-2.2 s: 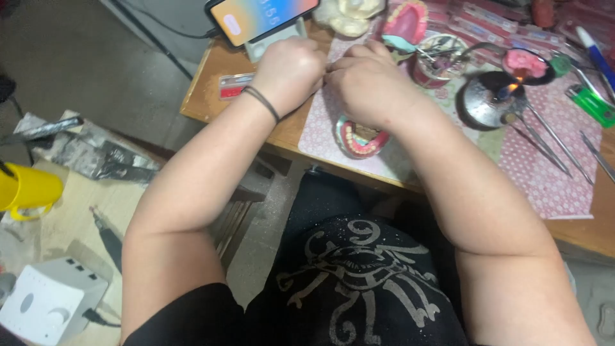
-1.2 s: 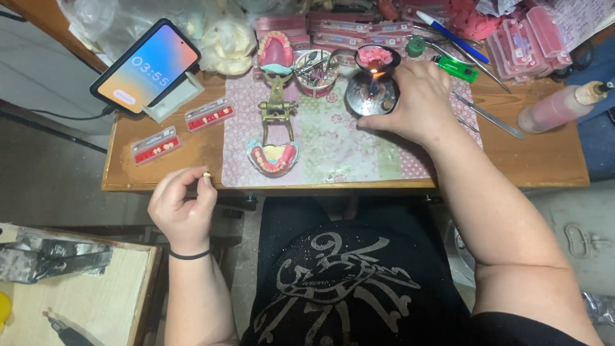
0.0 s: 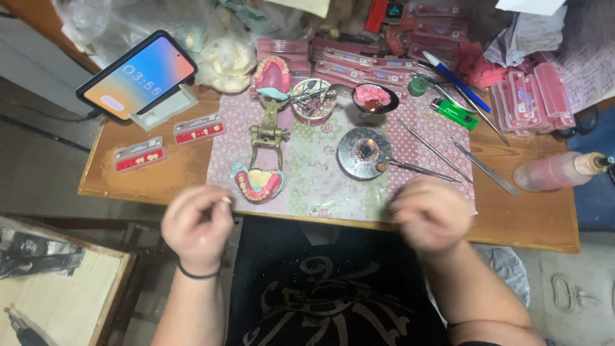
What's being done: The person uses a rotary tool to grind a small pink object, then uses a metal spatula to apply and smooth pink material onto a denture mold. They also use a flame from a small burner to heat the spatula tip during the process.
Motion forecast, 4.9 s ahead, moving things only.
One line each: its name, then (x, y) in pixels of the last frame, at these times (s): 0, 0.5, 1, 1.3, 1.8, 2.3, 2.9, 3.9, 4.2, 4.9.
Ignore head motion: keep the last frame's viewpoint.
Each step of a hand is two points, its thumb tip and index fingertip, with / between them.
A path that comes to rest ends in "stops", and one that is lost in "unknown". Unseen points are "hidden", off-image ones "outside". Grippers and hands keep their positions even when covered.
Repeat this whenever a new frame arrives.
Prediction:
small ivory artificial tooth: (226, 200) (144, 271) (79, 327) outside hidden hidden outside outside outside (82, 340)
black rotary grinder handpiece: (26, 333) (26, 333) (26, 333) (19, 340) (96, 300) (129, 264) (127, 293) (154, 289) (155, 287) (157, 283)
left hand: (225, 195)/(227, 194) (241, 267)/(244, 252) (146, 320)/(134, 319) outside outside outside outside outside outside (84, 339)/(77, 340)
right hand: (394, 216)/(394, 210) (243, 259)/(261, 279) (154, 308)/(168, 316) (154, 294)/(102, 288) (28, 345)/(48, 342) (59, 316)/(55, 309) outside outside/(128, 321) (87, 341)/(131, 317) (92, 333)/(134, 310)

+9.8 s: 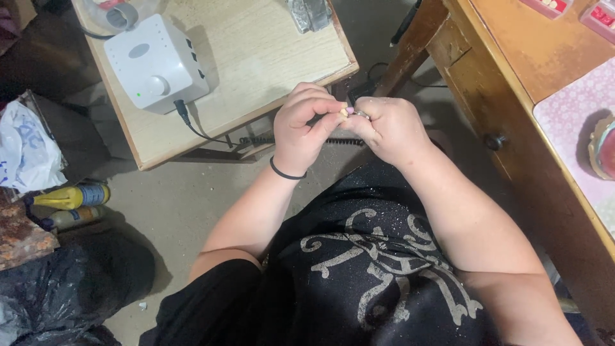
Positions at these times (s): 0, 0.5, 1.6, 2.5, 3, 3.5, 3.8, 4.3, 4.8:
black rotary grinder handpiece: (362, 114) (358, 116) (369, 132) (372, 115) (234, 47) (241, 65) stops
left hand: (348, 110)/(344, 106) (348, 111)/(343, 106) (343, 133)/(345, 125) (328, 138)/(329, 136) (252, 77)/(247, 73) (388, 100)/(396, 93) (332, 69)/(331, 72) outside/(596, 78) outside
right hand: (344, 114)/(366, 126) (344, 114)/(359, 131) (349, 128)/(347, 125) (343, 85)/(352, 85) (347, 93)/(352, 68) (324, 132)/(323, 98) (388, 134)/(392, 93) outside outside

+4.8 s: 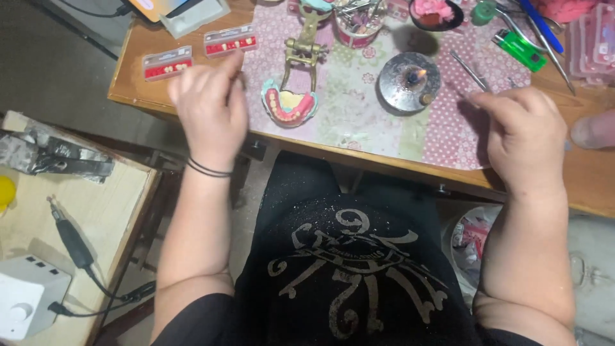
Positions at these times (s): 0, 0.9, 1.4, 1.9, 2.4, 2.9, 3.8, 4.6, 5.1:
metal wax spatula: hidden (465, 109) (375, 138) (340, 146) (327, 152) (344, 131) (331, 146) (347, 136) (347, 138)
left hand: (232, 76)/(241, 57) (310, 120)/(291, 110) (311, 117)/(294, 112) (307, 120)/(289, 116) (301, 118)/(287, 118) (309, 120)/(287, 119) (310, 117)/(290, 121) (315, 119)/(301, 112) (313, 114)/(302, 112)
right hand: (494, 107)/(474, 99) (460, 99)/(454, 97) (357, 136)/(356, 127) (329, 142)/(344, 150) (316, 143)/(327, 154) (324, 129)/(343, 134) (319, 137)/(333, 147) (332, 129)/(346, 135) (333, 129)/(348, 138)

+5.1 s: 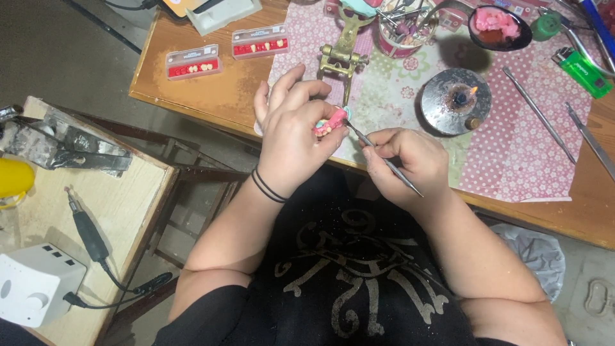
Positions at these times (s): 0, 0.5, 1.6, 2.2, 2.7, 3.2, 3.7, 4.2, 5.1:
metal wax spatula: (383, 159) (372, 165) (396, 132) (391, 134) (392, 140) (423, 142) outside outside (513, 137)
small scrap of pink wax: hidden hidden hidden hidden (350, 83) (386, 121) hidden hidden hidden
left hand: (346, 127)/(335, 125) (345, 128)/(335, 126) (344, 120)/(321, 117) (324, 62)/(317, 68) (350, 85)/(334, 76) (383, 132)/(351, 124) (300, 80)/(308, 90) (310, 115)/(301, 95) (333, 154)/(351, 113)
right hand: (368, 148)/(384, 159) (358, 151)/(375, 166) (366, 123)/(389, 130) (364, 126)/(390, 132) (385, 122)/(368, 149) (387, 133)/(408, 133) outside outside/(608, 89) (511, 128)/(502, 121)

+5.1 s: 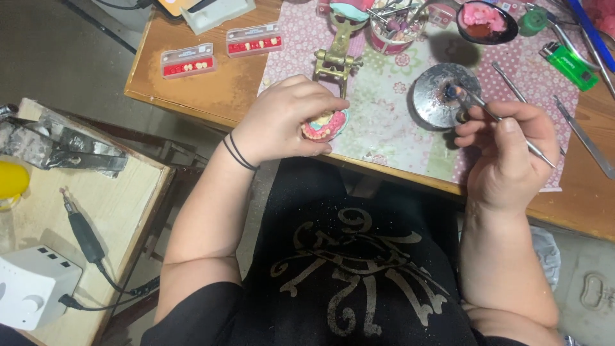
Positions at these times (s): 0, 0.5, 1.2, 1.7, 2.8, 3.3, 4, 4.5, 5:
metal wax spatula: (504, 126) (503, 130) (504, 130) (504, 130) (387, 158) (381, 160) (393, 155) (389, 154) (403, 151)
left hand: (330, 147)/(346, 106) (339, 149)/(347, 101) (351, 149)/(356, 97) (350, 149)/(353, 100) (352, 152)/(353, 99) stops
right hand: (502, 116)/(494, 111) (500, 122)/(497, 118) (500, 122)/(495, 119) (502, 121)/(499, 119) (382, 156)/(371, 148) (374, 163)/(365, 157) (389, 152)/(374, 146) (385, 149)/(372, 145) (405, 146)/(387, 140)

